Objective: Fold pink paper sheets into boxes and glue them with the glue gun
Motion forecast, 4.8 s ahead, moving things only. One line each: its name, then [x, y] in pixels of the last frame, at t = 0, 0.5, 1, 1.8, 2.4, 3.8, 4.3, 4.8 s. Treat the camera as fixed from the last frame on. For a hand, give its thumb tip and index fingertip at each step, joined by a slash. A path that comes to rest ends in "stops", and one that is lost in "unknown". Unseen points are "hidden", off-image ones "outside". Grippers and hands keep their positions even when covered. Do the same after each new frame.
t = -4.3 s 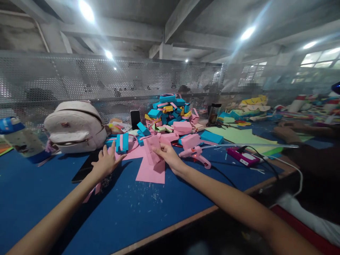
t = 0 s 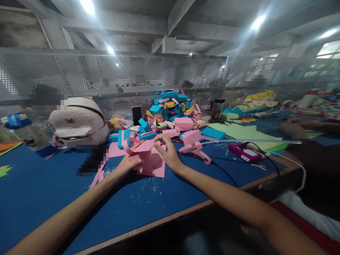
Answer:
right hand: [153, 144]/[153, 144] [144, 157]/[142, 148] [147, 151]/[147, 145] [148, 154]/[145, 143] [150, 149]/[152, 138] [150, 148]/[150, 148] [149, 150]/[151, 149] [149, 149]/[149, 145]

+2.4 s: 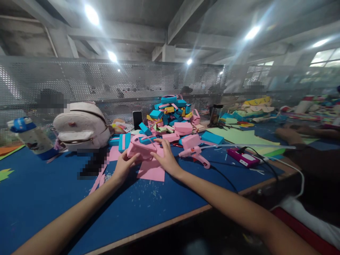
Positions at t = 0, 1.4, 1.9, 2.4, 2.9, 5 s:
pink paper box with handle: [142, 150] [142, 156] [143, 156] [143, 156] [143, 156] [184, 120]
left hand: [140, 154]/[138, 150] [139, 155]/[139, 155] [141, 155]/[139, 156] [141, 156]/[140, 153] [138, 152]/[138, 149] [136, 155]/[137, 150]
right hand: [151, 152]/[153, 142] [150, 152]/[151, 152] [149, 154]/[151, 152] [150, 152]/[150, 149] [148, 154]/[148, 150] [154, 121]/[150, 118]

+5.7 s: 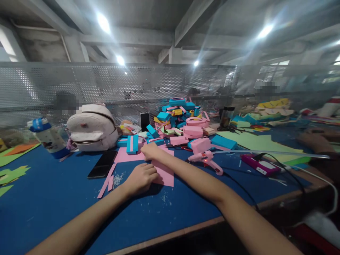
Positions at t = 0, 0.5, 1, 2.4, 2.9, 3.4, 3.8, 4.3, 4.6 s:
large pink paper sheet: [130, 155] [131, 154] [134, 152] [131, 125] [120, 174] [169, 189] [179, 185] [175, 193] [174, 195]
pink glue gun: [205, 159] [205, 159] [205, 159] [205, 159] [205, 159] [205, 159] [205, 159] [205, 158] [220, 160]
left hand: [155, 174]/[156, 180] [154, 172]/[154, 178] [155, 172]/[154, 177] [149, 171]/[159, 168] unknown
right hand: [144, 157]/[143, 152] [140, 157]/[140, 152] [144, 146]/[142, 148] [146, 120]/[145, 118] [119, 182]/[117, 190] [178, 216]/[165, 210] [207, 186]/[215, 192] [215, 167]/[214, 163] [229, 168]/[228, 164]

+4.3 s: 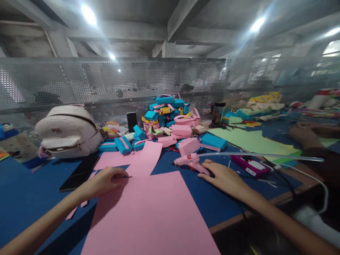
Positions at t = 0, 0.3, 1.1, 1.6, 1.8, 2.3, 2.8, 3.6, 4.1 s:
large pink paper sheet: [147, 215] [147, 216] [148, 213] [152, 197] [153, 195] [151, 190] stops
pink glue gun: [191, 162] [207, 164] [216, 157] stops
left hand: [124, 181]/[129, 179] [123, 185]/[129, 181] [124, 180]/[126, 180] [130, 165]/[135, 163] [128, 176]/[139, 168] [137, 199]/[147, 177] [138, 190]/[150, 180] [132, 193]/[149, 183] [131, 194]/[148, 183]
right hand: [201, 173]/[200, 168] [216, 174]/[215, 169] [230, 173]/[230, 166] [176, 167]/[165, 154] [174, 169]/[161, 167] [169, 186]/[158, 175] [160, 191]/[153, 173] [162, 193]/[154, 176] [162, 193]/[154, 178]

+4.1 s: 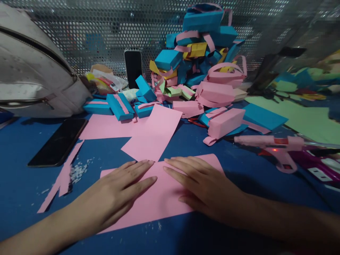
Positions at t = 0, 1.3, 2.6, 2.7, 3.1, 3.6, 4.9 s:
large pink paper sheet: [161, 191] [161, 193] [162, 191] [164, 191] [162, 191] [158, 200] [159, 211]
left hand: [129, 189]/[157, 178] [130, 189]/[156, 177] [133, 193]/[162, 190] [135, 197]/[165, 196] [145, 220]/[167, 210] [139, 229]/[166, 223] [138, 239]/[166, 232]
right hand: [179, 197]/[167, 170] [181, 193]/[166, 169] [183, 191]/[165, 173] [184, 190]/[166, 178] [179, 187]/[162, 177] [157, 186]/[140, 174] unknown

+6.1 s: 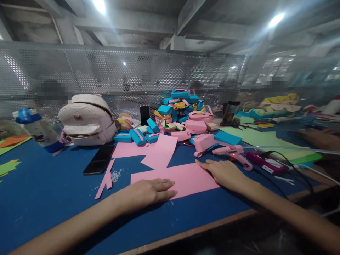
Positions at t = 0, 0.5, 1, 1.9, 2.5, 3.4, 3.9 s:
large pink paper sheet: [176, 181] [175, 181] [172, 180] [174, 173] [177, 181] [171, 183] [171, 176]
left hand: [162, 196]/[179, 193] [163, 196]/[179, 193] [158, 197]/[166, 182] [157, 162]/[162, 162] [165, 166]/[167, 167] [158, 168]/[162, 171] [153, 164]/[157, 162]
right hand: [216, 168]/[197, 161] [216, 169]/[201, 161] [193, 190]/[181, 177] [191, 158]/[190, 157] [179, 164]/[177, 167] [181, 169]/[180, 172] [185, 159]/[184, 159]

